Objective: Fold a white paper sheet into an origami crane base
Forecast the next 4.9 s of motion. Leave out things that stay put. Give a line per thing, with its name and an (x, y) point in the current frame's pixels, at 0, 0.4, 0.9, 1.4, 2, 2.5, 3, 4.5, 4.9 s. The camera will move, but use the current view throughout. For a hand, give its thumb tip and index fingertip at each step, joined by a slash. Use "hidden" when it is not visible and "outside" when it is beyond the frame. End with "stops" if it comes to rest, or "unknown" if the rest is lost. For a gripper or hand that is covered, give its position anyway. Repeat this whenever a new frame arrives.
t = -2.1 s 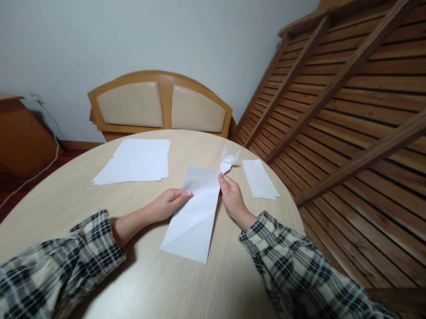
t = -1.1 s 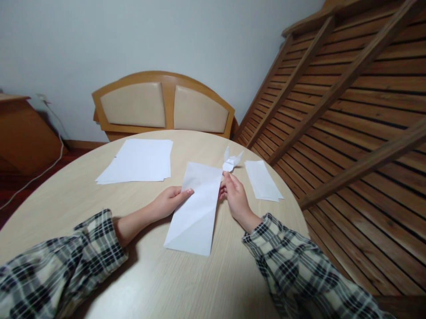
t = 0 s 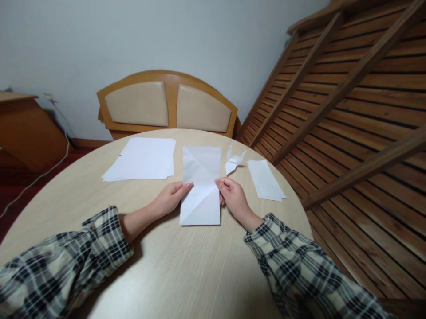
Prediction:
folded white paper sheet: (201, 186) (206, 179) (211, 173) (207, 168) (190, 185) (192, 192) (189, 182) (196, 183) (195, 185)
left hand: (195, 184)/(192, 196) (197, 190)/(192, 201) (201, 199)/(193, 213) (200, 195)/(189, 205) (187, 177)/(187, 178) (189, 180)/(190, 182) (186, 177)/(187, 178) (191, 180)/(194, 180) (189, 180)/(192, 183)
right hand: (215, 180)/(217, 191) (219, 178)/(220, 189) (225, 174)/(223, 186) (219, 178)/(221, 190) (216, 185)/(213, 172) (209, 195)/(201, 188) (205, 195)/(202, 201) (209, 187)/(211, 197) (207, 190)/(213, 184)

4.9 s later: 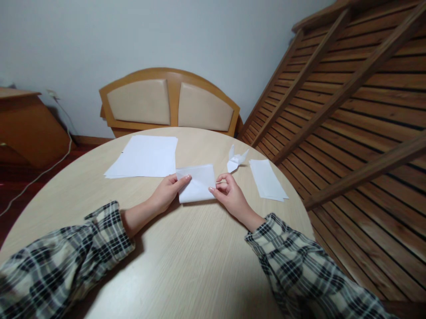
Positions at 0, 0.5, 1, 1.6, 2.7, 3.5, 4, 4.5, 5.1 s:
folded white paper sheet: (197, 183) (201, 196) (200, 196) (200, 196) (201, 197) (200, 197) (196, 186) (192, 180) (192, 181)
left hand: (192, 178)/(194, 181) (199, 186)/(197, 195) (199, 186)/(196, 195) (199, 186)/(195, 196) (199, 187)/(194, 196) (198, 188)/(194, 196) (192, 178)/(191, 184) (186, 173)/(188, 177) (188, 173)/(188, 175)
right hand: (210, 188)/(215, 183) (211, 186)/(214, 192) (211, 186)/(214, 192) (212, 184)/(215, 193) (213, 183)/(218, 194) (217, 181)/(220, 193) (215, 182)/(216, 182) (206, 195)/(207, 195) (206, 190)/(210, 194)

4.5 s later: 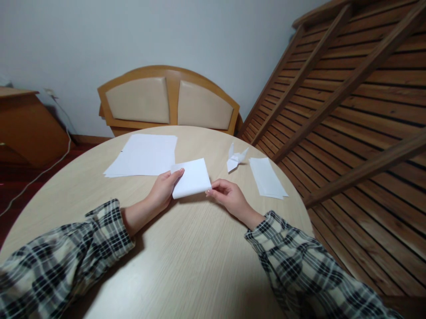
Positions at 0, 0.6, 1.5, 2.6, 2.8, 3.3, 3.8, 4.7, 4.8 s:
folded white paper sheet: (192, 178) (192, 178) (193, 176) (194, 178) (193, 177) (194, 178) (193, 175) (198, 186) (200, 190)
left hand: (186, 171)/(187, 174) (187, 171)/(188, 173) (186, 169)/(186, 174) (189, 170)/(188, 178) (188, 170)/(187, 177) (188, 171)/(188, 178) (185, 169)/(186, 175) (194, 178)/(187, 188) (196, 180)/(188, 191)
right hand: (206, 192)/(207, 192) (206, 187)/(210, 192) (204, 183)/(205, 190) (203, 185)/(205, 190) (205, 184)/(205, 190) (217, 175)/(210, 189) (208, 184)/(208, 194) (208, 184)/(213, 193) (211, 181)/(216, 192)

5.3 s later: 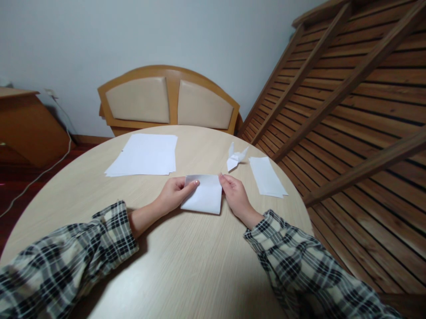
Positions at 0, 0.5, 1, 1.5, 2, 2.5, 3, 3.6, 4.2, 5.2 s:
folded white paper sheet: (202, 193) (201, 193) (203, 190) (208, 183) (208, 181) (210, 178) (212, 177) (208, 181) (206, 180) (199, 170)
left hand: (199, 183)/(190, 194) (198, 182)/(192, 192) (199, 181)/(196, 189) (203, 192)/(198, 196) (204, 188)/(197, 192) (203, 188)/(198, 195) (200, 185)/(196, 197) (204, 191)/(200, 196) (202, 189)/(193, 196) (198, 181)/(189, 191)
right hand: (218, 175)/(220, 189) (212, 180)/(210, 188) (211, 181)/(212, 189) (216, 176)/(218, 186) (217, 173)/(214, 178) (219, 172)/(216, 175) (222, 171)/(219, 174) (217, 174)/(216, 179) (217, 173)/(217, 182) (206, 182)/(208, 191)

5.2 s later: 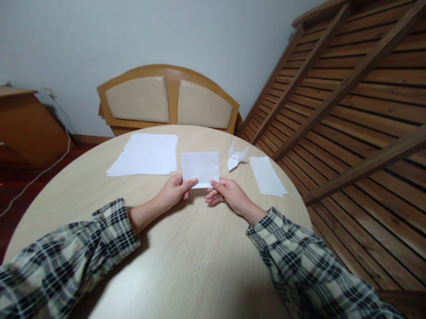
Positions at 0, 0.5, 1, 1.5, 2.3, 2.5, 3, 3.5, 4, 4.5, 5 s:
folded white paper sheet: (200, 169) (200, 170) (203, 173) (204, 174) (204, 171) (208, 168) (212, 165) (202, 174) (202, 174) (197, 170) (201, 176)
left hand: (199, 180)/(190, 190) (199, 180)/(191, 189) (201, 183)/(193, 192) (201, 184)/(193, 192) (203, 189)/(200, 196) (201, 186)/(200, 191) (198, 181)/(199, 190) (202, 184)/(200, 188) (203, 191)/(200, 194) (200, 188)/(197, 189) (202, 193)/(200, 191)
right hand: (207, 181)/(209, 190) (207, 182)/(209, 192) (203, 188)/(206, 200) (203, 185)/(205, 196) (209, 180)/(208, 188) (212, 177)/(211, 186) (216, 174)/(215, 183) (206, 183)/(206, 191) (202, 192)/(205, 197) (208, 184)/(211, 191) (209, 184)/(209, 190)

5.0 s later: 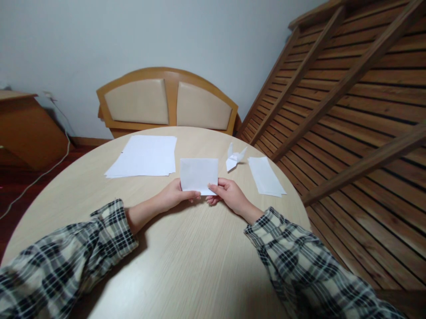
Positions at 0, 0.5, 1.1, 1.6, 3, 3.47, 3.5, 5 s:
folded white paper sheet: (199, 176) (199, 178) (202, 183) (203, 186) (203, 192) (207, 182) (207, 182) (202, 185)
left hand: (201, 194)/(198, 192) (198, 184)/(200, 188) (201, 186)/(200, 195) (203, 190)/(199, 199) (201, 187)/(195, 197) (199, 181)/(191, 203) (199, 181)/(191, 202) (197, 183)/(192, 192)
right hand: (207, 185)/(208, 191) (206, 188)/(207, 192) (210, 181)/(213, 191) (216, 177)/(220, 191) (217, 175)/(220, 188) (223, 170)/(221, 183) (222, 171)/(221, 183) (216, 179)/(216, 165)

